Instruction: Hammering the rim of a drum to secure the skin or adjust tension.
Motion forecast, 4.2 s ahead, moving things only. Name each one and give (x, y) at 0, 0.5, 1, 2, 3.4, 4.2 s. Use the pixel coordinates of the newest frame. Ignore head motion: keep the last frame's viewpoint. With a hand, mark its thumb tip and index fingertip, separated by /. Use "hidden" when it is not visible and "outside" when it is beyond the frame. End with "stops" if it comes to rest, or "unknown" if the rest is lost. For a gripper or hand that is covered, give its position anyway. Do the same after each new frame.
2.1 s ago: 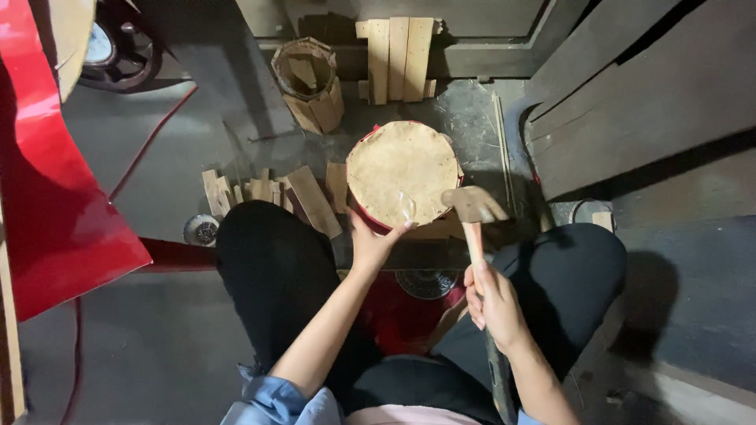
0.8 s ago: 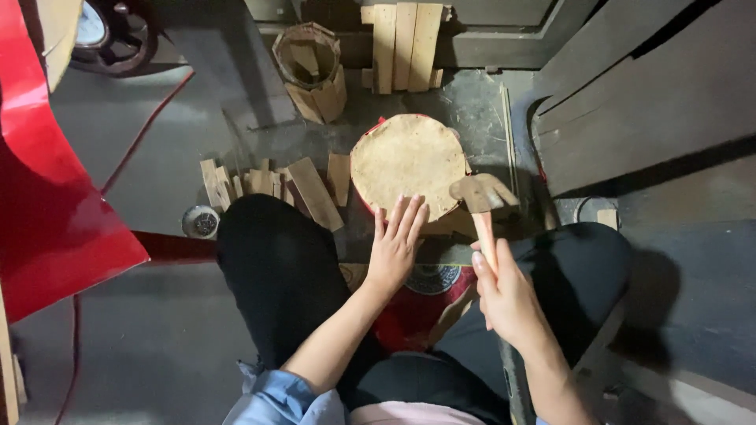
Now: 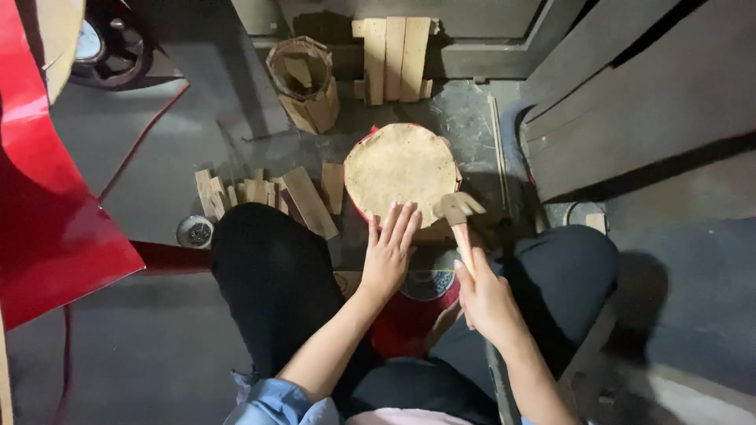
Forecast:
right hand: (464, 267)/(458, 272) (460, 268)/(457, 266) (464, 265)/(460, 260) (465, 265)/(461, 258) (464, 261)/(462, 253) (463, 263)/(460, 260)

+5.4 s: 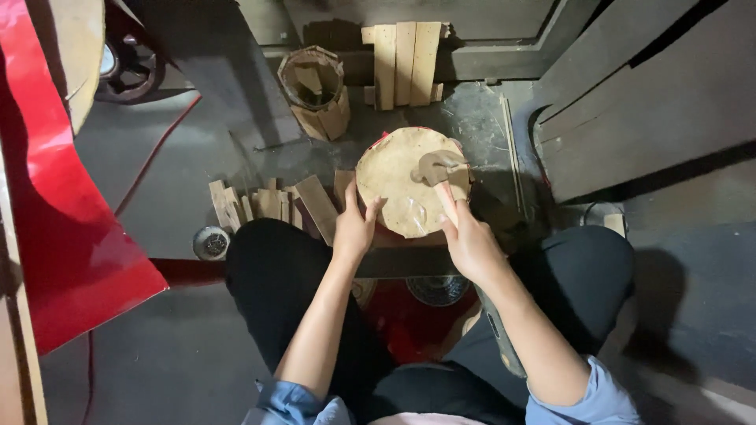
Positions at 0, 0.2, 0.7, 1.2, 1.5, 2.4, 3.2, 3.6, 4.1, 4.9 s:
claw hammer: (471, 254) (466, 250) (505, 228) (493, 233) (501, 236) (502, 307) (507, 308) (513, 305) (512, 304) (505, 310)
left hand: (379, 194)/(356, 176) (378, 194)/(356, 176) (377, 192)/(352, 172) (383, 193)/(358, 171) (386, 195)/(360, 171) (425, 230)/(419, 197) stops
right hand: (442, 220)/(448, 208) (434, 215)/(439, 193) (494, 201)/(500, 201) (479, 199)/(487, 201) (487, 200)/(495, 201) (492, 261)/(476, 267) (479, 258)/(483, 222) (489, 260)/(492, 217) (477, 264)/(484, 211) (470, 266)/(473, 216)

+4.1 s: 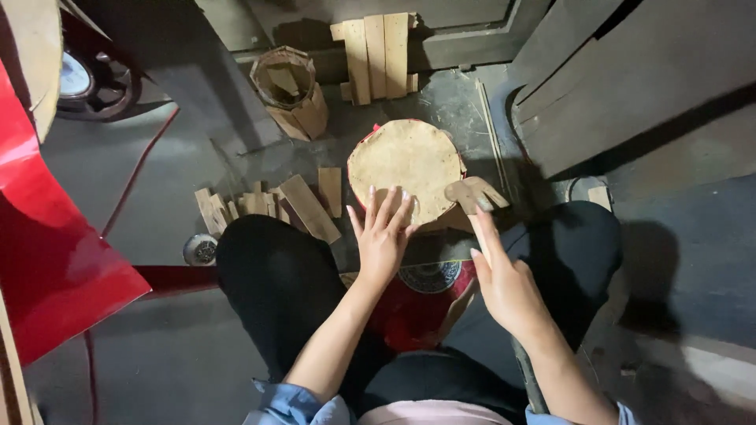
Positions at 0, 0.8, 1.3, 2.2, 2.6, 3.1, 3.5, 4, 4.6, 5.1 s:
claw hammer: (504, 293) (498, 299) (499, 301) (493, 297) (504, 299) (504, 299) (508, 297) (503, 294) (493, 226) (480, 228)
left hand: (419, 227)/(413, 198) (419, 226)/(413, 198) (419, 225)/(413, 196) (421, 226)/(413, 197) (421, 226)/(413, 197) (420, 226)/(414, 197) (420, 226)/(413, 197) (421, 226)/(414, 196) (354, 192)/(339, 174) (359, 193)/(346, 185)
right hand: (466, 256)/(469, 203) (461, 259)/(459, 209) (465, 254)/(464, 206) (462, 257)/(467, 252) (467, 249)/(468, 251) (467, 251)/(474, 261) (473, 249)/(478, 256) (472, 250)/(477, 262) (488, 179)/(485, 184) (472, 180)/(468, 183)

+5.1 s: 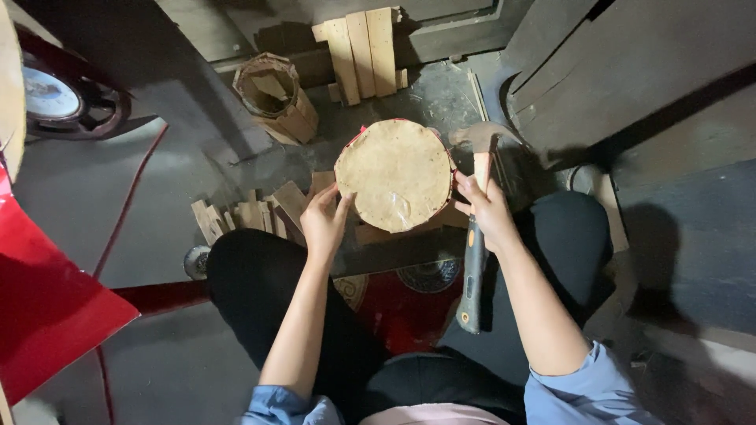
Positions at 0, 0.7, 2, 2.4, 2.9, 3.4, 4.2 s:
claw hammer: (477, 224) (473, 185) (476, 303) (475, 300) stops
left hand: (352, 194)/(339, 187) (374, 215)/(360, 205) (371, 207)/(351, 211) (372, 205)/(337, 200) (376, 201)/(343, 173) stops
right hand: (466, 175)/(463, 178) (460, 145)/(459, 148) (445, 241)/(438, 262) (446, 239)/(438, 259) (446, 240)/(437, 261) (451, 233)/(441, 253) (448, 234)/(439, 253)

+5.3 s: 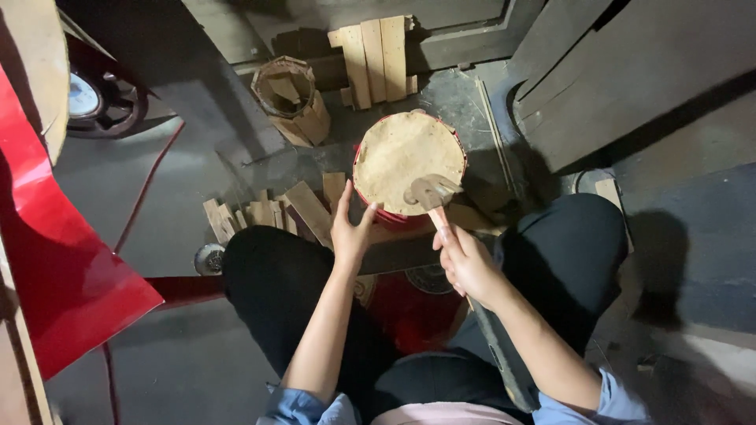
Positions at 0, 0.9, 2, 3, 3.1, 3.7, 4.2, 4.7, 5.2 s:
claw hammer: (471, 287) (440, 274) (474, 192) (463, 251) (465, 252) (470, 258) (478, 257) (489, 286) (477, 304)
left hand: (375, 200)/(347, 177) (332, 201)/(329, 201) (389, 202)/(352, 197) (361, 166)/(347, 142) (358, 166)/(344, 144) (362, 161)/(348, 149) (376, 177)/(328, 160) (393, 198)/(352, 176) (397, 199)/(361, 174)
right hand: (445, 229)/(436, 250) (395, 216)/(396, 241) (463, 145)/(462, 146) (460, 210)/(453, 207) (459, 212)/(452, 210) (464, 223)/(453, 220) (473, 216)/(471, 222) (460, 243)/(462, 254) (453, 247)/(446, 267)

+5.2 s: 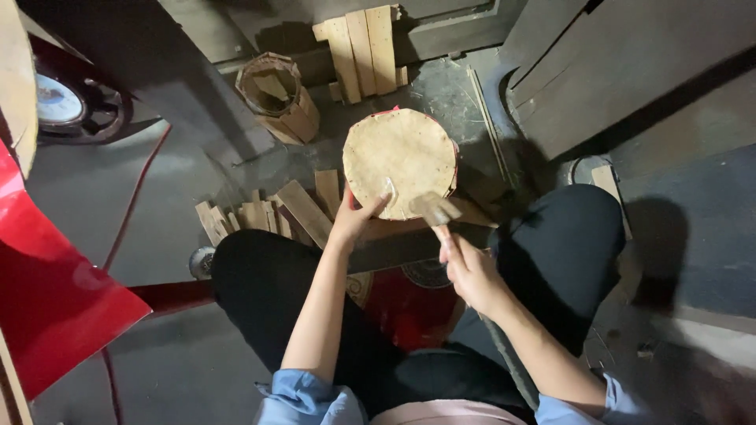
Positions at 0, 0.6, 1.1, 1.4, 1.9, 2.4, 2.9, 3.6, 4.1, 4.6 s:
left hand: (393, 194)/(355, 170) (393, 193)/(357, 170) (392, 192)/(356, 169) (392, 192)/(356, 169) (388, 194)/(355, 172) (388, 191)/(349, 171) (389, 191)/(346, 173) (407, 219)/(372, 169) (421, 220)/(396, 179) (419, 220)/(395, 179)
right hand: (450, 241)/(444, 261) (449, 242)/(445, 265) (448, 237)/(445, 262) (451, 242)/(442, 263) (433, 246)/(438, 268) (440, 247)/(446, 264) (438, 246)/(445, 263) (447, 247)/(454, 265) (446, 250)/(450, 267) (450, 236)/(446, 257)

